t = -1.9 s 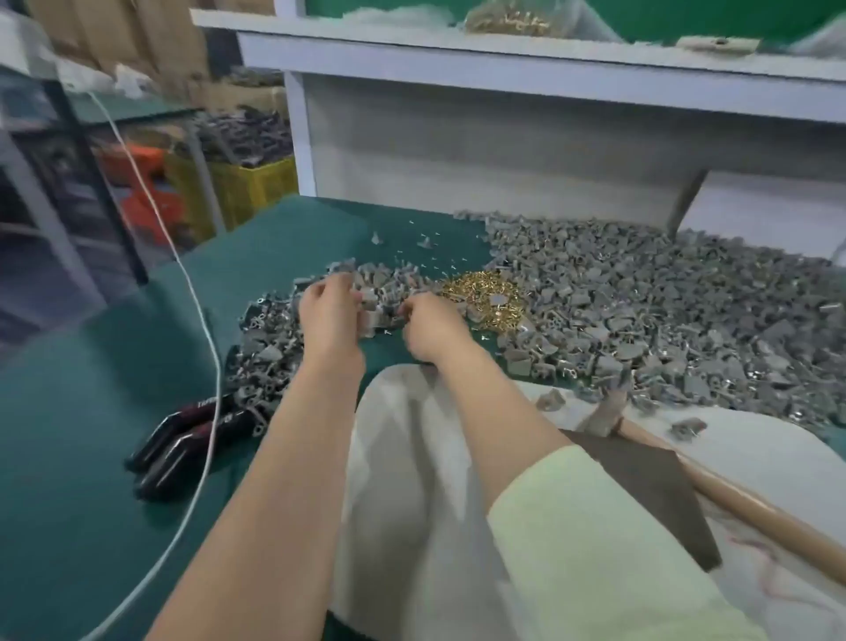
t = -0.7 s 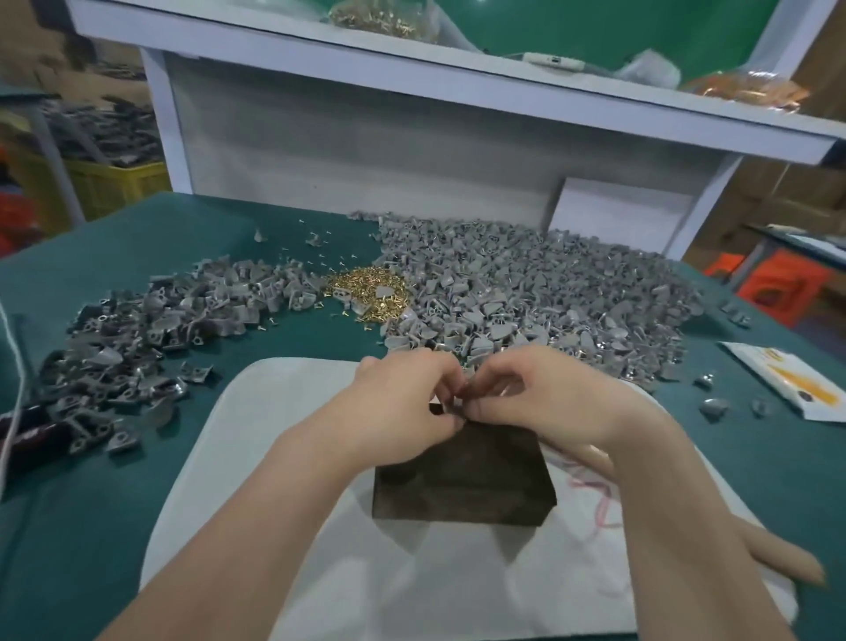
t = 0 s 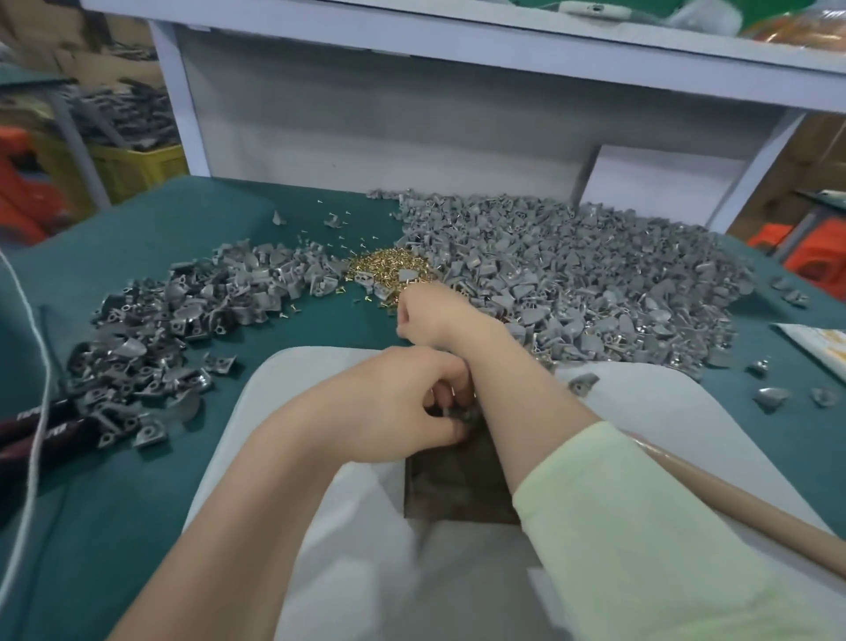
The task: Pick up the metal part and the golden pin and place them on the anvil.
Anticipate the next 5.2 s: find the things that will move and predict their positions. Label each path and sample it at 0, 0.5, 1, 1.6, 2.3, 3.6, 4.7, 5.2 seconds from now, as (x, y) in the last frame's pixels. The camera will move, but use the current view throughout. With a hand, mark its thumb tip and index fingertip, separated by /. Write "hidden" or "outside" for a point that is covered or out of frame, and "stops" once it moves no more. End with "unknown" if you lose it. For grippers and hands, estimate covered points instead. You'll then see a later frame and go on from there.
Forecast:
small gray metal part: (465, 415) (474, 410) (484, 413) (487, 404) (495, 419) stops
left hand: (470, 428)/(472, 414) (466, 410)/(491, 396) (486, 412)/(491, 403) (476, 404)/(473, 415) (484, 413)/(490, 414) (508, 365)/(509, 367) (489, 410)/(488, 414) (490, 408)/(485, 410)
right hand: (412, 320)/(409, 328) (485, 357)/(483, 357) (495, 369)/(489, 373) (488, 378)/(490, 383) (493, 393)/(491, 397) (508, 357)/(509, 369) (555, 254)/(550, 253) (499, 396)/(498, 406)

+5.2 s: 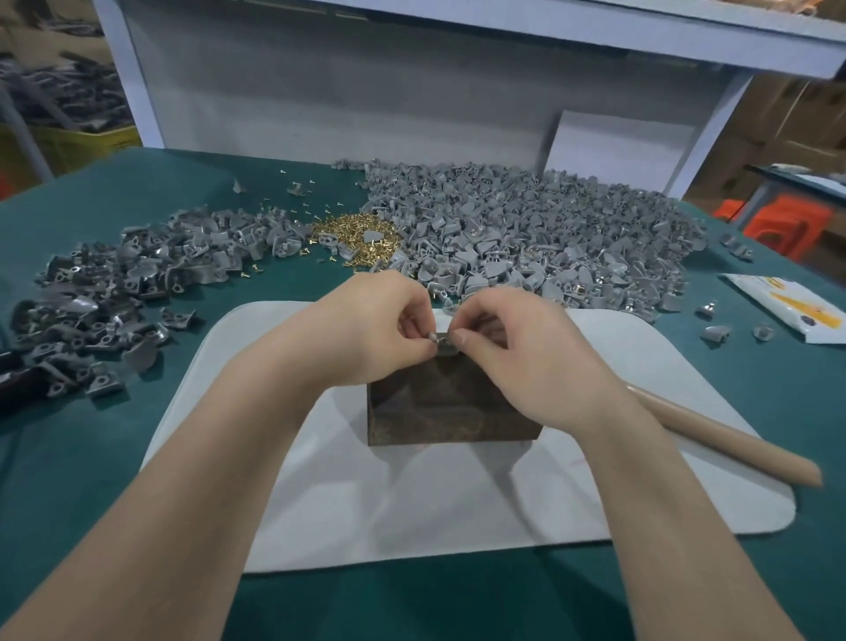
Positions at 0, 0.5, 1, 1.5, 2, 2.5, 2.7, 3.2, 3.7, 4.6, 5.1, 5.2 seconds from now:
dark metal anvil block: (451, 397) (451, 397) (451, 397) (451, 397) (449, 383) (446, 348) stops
small gray metal part: (444, 344) (436, 350) (437, 346) (441, 328) (440, 325) (438, 297) (439, 305) (436, 309) (434, 307) (434, 307) (433, 310) (439, 311)
left hand: (442, 344)/(436, 341) (444, 347)/(435, 347) (438, 343)/(435, 347) (443, 328)/(435, 325) (455, 422)/(441, 339) (446, 305)/(437, 288) (431, 303)/(434, 305) (434, 301)/(428, 309) stops
right hand: (450, 331)/(448, 337) (443, 331)/(437, 335) (442, 332)/(439, 337) (441, 310)/(438, 317) (446, 305)/(443, 311) (438, 291)/(436, 296) (443, 291)/(439, 298) (435, 295)/(433, 303) (439, 292)/(437, 300) (443, 289)/(440, 296) (441, 293)/(436, 298) (445, 293)/(434, 301)

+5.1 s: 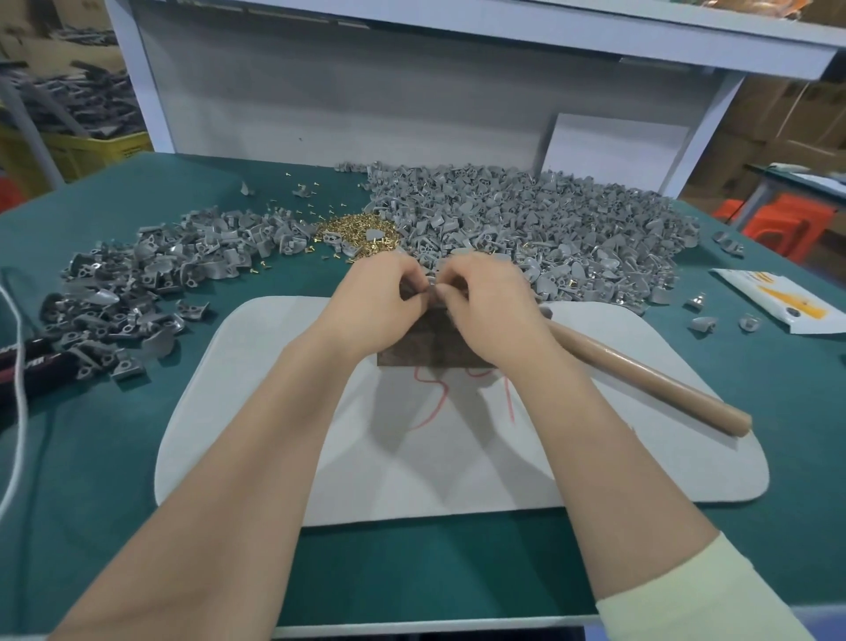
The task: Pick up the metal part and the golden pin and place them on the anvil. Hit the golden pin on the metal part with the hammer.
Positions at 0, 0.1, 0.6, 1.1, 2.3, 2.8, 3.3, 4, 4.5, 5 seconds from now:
hammer with wooden handle: (603, 358) (603, 358) (603, 358) (603, 358) (568, 266) (559, 293) (565, 277) (490, 280) (487, 281) (546, 282)
small gray metal part: (434, 297) (439, 298) (436, 296) (442, 298) (418, 290) (415, 294) (419, 290) (445, 298) (445, 299) (421, 293)
left hand: (437, 289)/(429, 296) (433, 292)/(428, 297) (432, 289)/(431, 295) (431, 293)/(429, 300) (409, 284)/(400, 296) (407, 285)/(398, 300) (411, 285)/(398, 300) (446, 304)/(438, 310) (450, 302)/(438, 308) (410, 293)/(410, 299)
right hand: (441, 282)/(436, 287) (444, 282)/(435, 289) (441, 279)/(437, 284) (532, 282)/(547, 301) (518, 270)/(493, 214) (499, 294)/(463, 249) (519, 266)/(491, 206) (449, 285)/(445, 288) (452, 286)/(447, 291) (495, 270)/(476, 221)

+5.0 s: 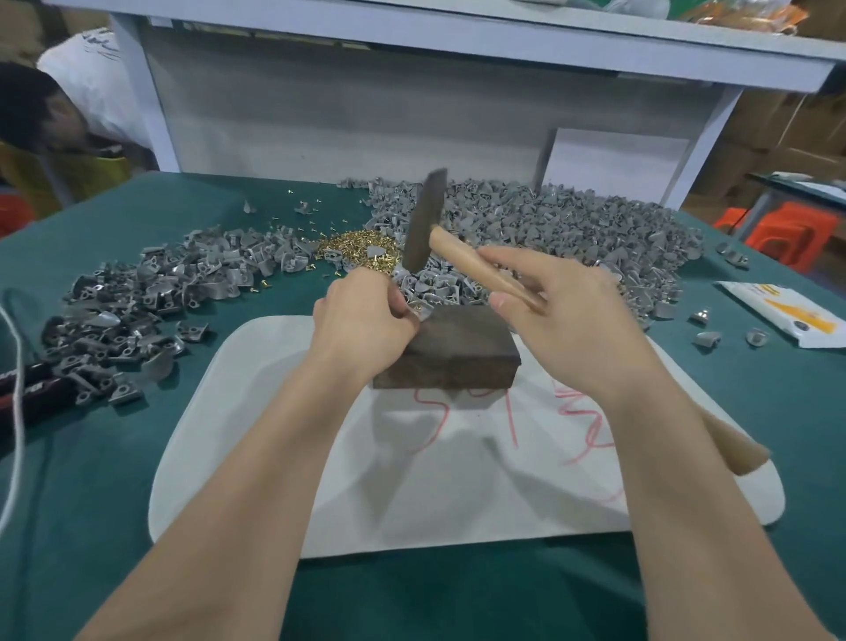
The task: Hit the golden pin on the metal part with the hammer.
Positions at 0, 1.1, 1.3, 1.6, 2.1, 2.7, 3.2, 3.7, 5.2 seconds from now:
hammer with wooden handle: (545, 309) (575, 302) (568, 325) (561, 331) (494, 303) (491, 302) (488, 300) (526, 297) (566, 332)
small gray metal part: (420, 313) (422, 311) (421, 313) (418, 317) (444, 322) (446, 318) (446, 319) (434, 316) (426, 317)
left hand: (410, 313)/(409, 321) (414, 308)/(410, 320) (412, 312)/(404, 326) (412, 312)/(405, 328) (442, 326)/(437, 329) (447, 324)/(440, 329) (445, 325)/(440, 330) (425, 317)/(423, 323) (417, 319)/(415, 333)
right hand: (494, 292)/(475, 243) (520, 290)/(496, 240) (510, 309)/(478, 262) (502, 316)/(473, 272) (448, 313)/(447, 315) (455, 305)/(450, 303) (455, 305)/(453, 309) (497, 286)/(489, 230) (509, 314)/(478, 274)

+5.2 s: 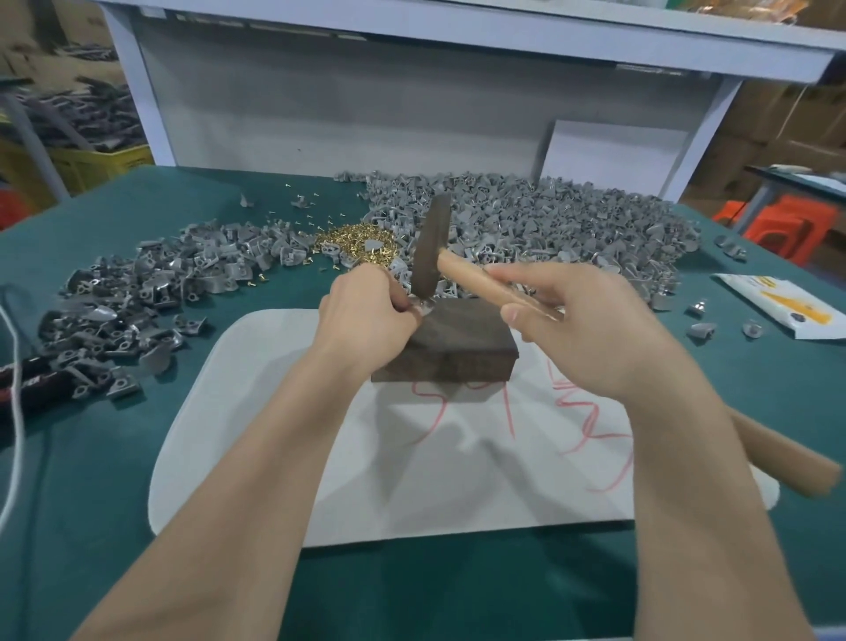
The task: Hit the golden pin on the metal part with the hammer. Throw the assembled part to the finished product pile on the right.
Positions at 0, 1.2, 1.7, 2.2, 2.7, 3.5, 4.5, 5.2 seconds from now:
hammer with wooden handle: (562, 321) (592, 393) stops
small gray metal part: hidden hidden hidden (309, 214) (454, 326) hidden hidden (445, 324)
heap of golden pins: (357, 244) (357, 244) (357, 244) (357, 244) (357, 244) (356, 243) (328, 259) (328, 259)
left hand: (413, 310)/(411, 324) (393, 249)/(386, 231) (290, 140)/(275, 108) (259, 184)/(243, 154) (399, 257)/(405, 268) (350, 175)/(360, 227) (272, 191)/(299, 212) (324, 208)/(337, 202)
right hand: (506, 303)/(474, 263) (457, 214)/(457, 197) unknown

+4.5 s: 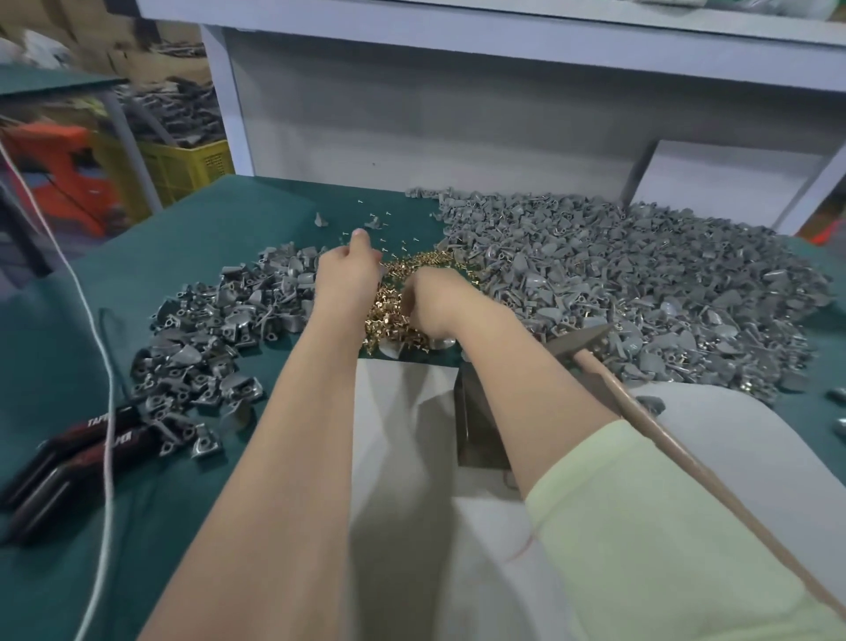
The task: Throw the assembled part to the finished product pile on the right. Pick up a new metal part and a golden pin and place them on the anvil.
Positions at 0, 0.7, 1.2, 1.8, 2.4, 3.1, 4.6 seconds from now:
small gray metal part: hidden (544, 409) (544, 409) (548, 408) (533, 384) (531, 387) (522, 383)
left hand: (359, 235)/(382, 254) (415, 262)/(428, 255) (536, 338)/(543, 355) (575, 400)/(540, 381) (527, 388)/(524, 393) (533, 388)/(533, 396) (523, 386)/(518, 389)
right hand: (424, 315)/(410, 313) (441, 269)/(437, 277) (543, 352)/(550, 352) (576, 359)/(571, 356) (572, 352)/(571, 356) (528, 384)/(534, 389) (527, 378)/(532, 385)

